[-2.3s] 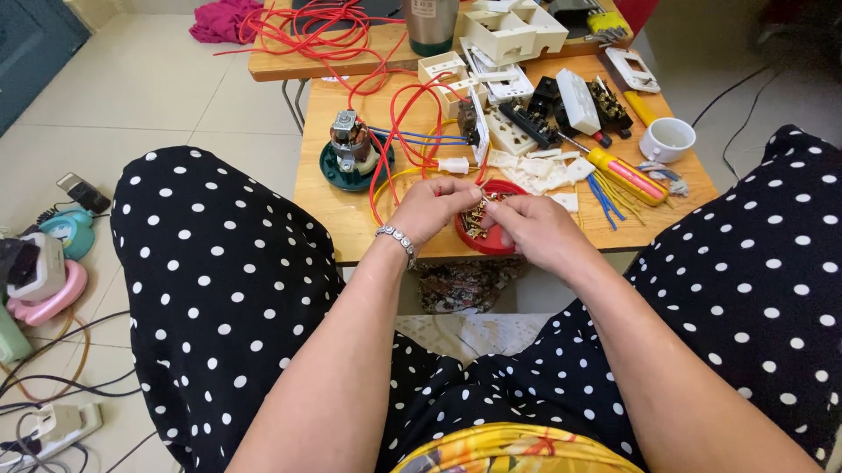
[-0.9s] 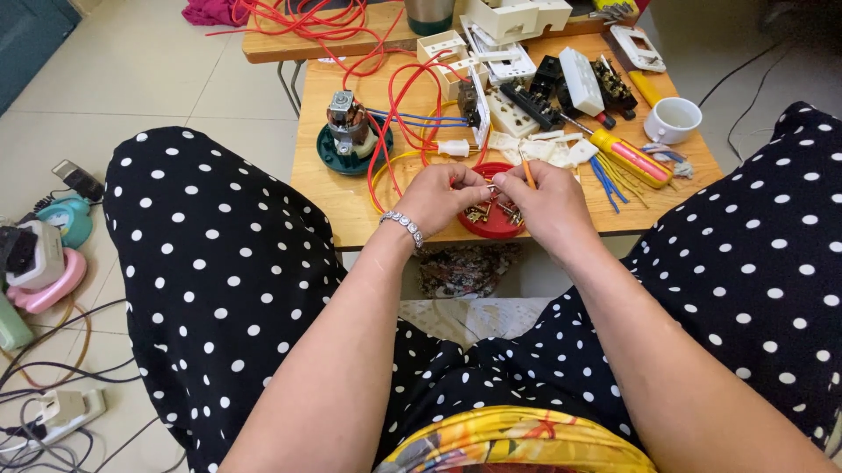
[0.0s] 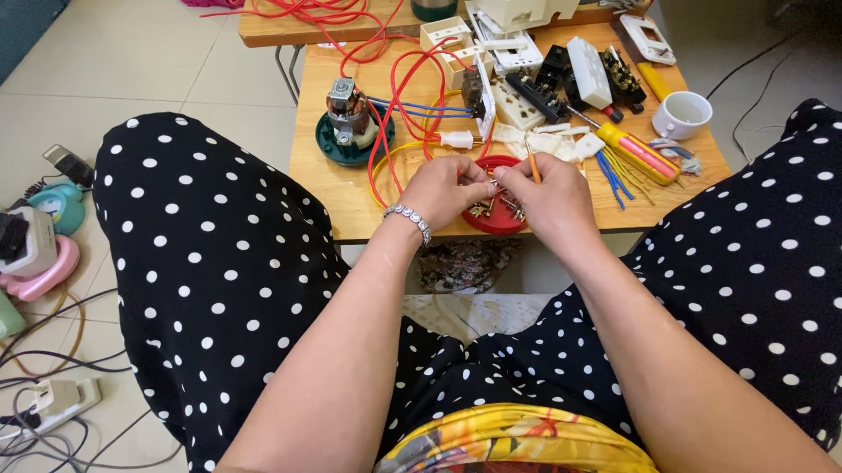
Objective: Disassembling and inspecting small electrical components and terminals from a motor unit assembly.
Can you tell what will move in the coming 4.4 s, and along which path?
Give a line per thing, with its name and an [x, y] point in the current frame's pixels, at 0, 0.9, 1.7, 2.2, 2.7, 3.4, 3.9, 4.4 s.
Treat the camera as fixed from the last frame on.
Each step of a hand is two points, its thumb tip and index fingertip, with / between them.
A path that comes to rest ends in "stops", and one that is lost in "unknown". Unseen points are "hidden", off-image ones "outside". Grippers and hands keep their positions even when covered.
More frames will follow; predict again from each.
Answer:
small orange screwdriver: [534, 168] [531, 168] [567, 156] [530, 159] [521, 163] [529, 162] [530, 168] [535, 215]
white two-pin plug: [457, 139] [457, 139] [457, 139] [457, 139] [457, 139] [457, 139] [462, 115] [490, 133]
looped yellow wire: [392, 152] [392, 152] [392, 152] [404, 148] [418, 147] [437, 173] [444, 158] [442, 178]
small metal terminal pin: [495, 183] [490, 176] [527, 163] hidden hidden hidden hidden hidden
left hand: [489, 194]/[483, 191] [486, 188]/[481, 188] [468, 205]/[457, 182] [449, 189]/[448, 179] [418, 187]/[426, 181] [420, 142]/[424, 115] [434, 116]/[411, 87] [450, 130]/[445, 118]
right hand: [502, 178]/[509, 186] [500, 175]/[507, 183] [540, 166]/[540, 172] [512, 171]/[513, 168] [505, 174]/[505, 170] [509, 174]/[506, 170] [511, 179]/[508, 174] [525, 126]/[502, 158]

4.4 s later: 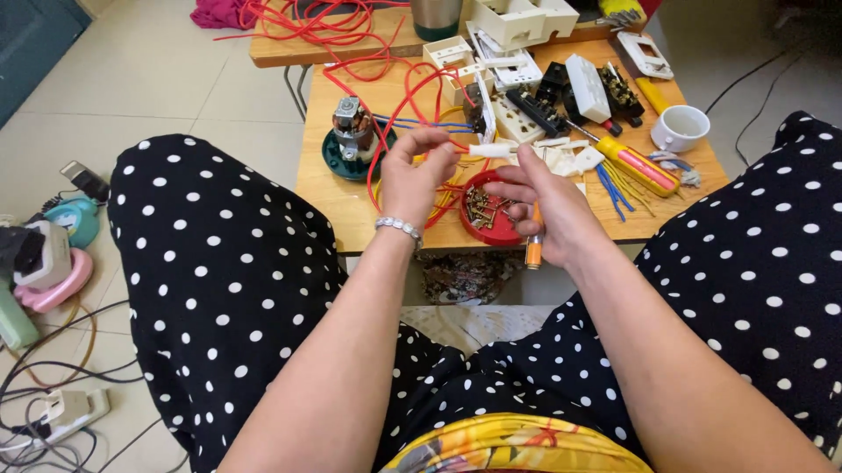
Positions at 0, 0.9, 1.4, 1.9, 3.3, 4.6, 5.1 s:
small orange screwdriver: [535, 230] [528, 220] [541, 210] [556, 201] [549, 182] [490, 186] [485, 187]
white two-pin plug: [489, 150] [505, 150] [505, 156] [522, 145] [456, 164] [464, 164] [465, 166]
looped red wire: [401, 110] [396, 120] [399, 118] [398, 120] [394, 122] stops
looped yellow wire: [443, 193] [385, 178] [385, 178] [450, 169] [430, 143] [398, 164] [396, 165]
left hand: [451, 146]/[446, 134] [455, 145]/[444, 140] [438, 142]/[439, 132] [442, 167]/[451, 164] [453, 186]/[449, 164] [455, 185]/[452, 164] [467, 185]/[458, 165]
right hand: [523, 143]/[503, 173] [505, 162]/[510, 167] [506, 167]/[518, 169] [525, 154]/[535, 152] [528, 205]/[531, 192] [489, 206]/[492, 188] [492, 202]/[494, 191]

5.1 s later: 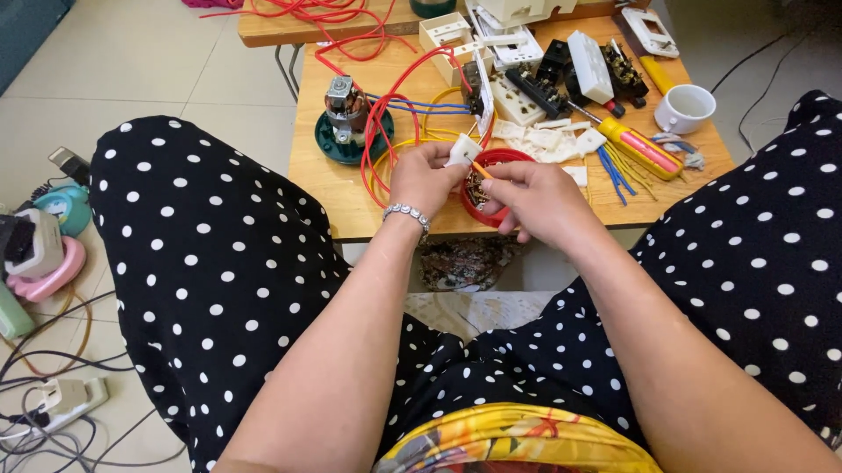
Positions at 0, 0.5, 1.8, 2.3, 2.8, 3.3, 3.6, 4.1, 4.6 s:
small orange screwdriver: [483, 172] [499, 187] [507, 170] [515, 181] [518, 183] [506, 177] [515, 184] [502, 175] [504, 175]
white two-pin plug: [463, 151] [471, 150] [478, 142] [484, 148] [481, 144] [478, 150] stops
looped red wire: [385, 108] [387, 104] [386, 90] stops
left hand: [465, 170]/[455, 151] [471, 168]/[468, 151] [476, 163]/[472, 142] [479, 167]/[477, 141] [476, 164]/[474, 141] [475, 167]/[472, 145] stops
right hand: [491, 187]/[492, 176] [495, 175]/[491, 174] [513, 189]/[502, 169] [512, 202]/[506, 171] [514, 201]/[508, 170] [513, 194]/[504, 172] [509, 198]/[505, 172] [516, 194]/[509, 176] [517, 194]/[511, 179]

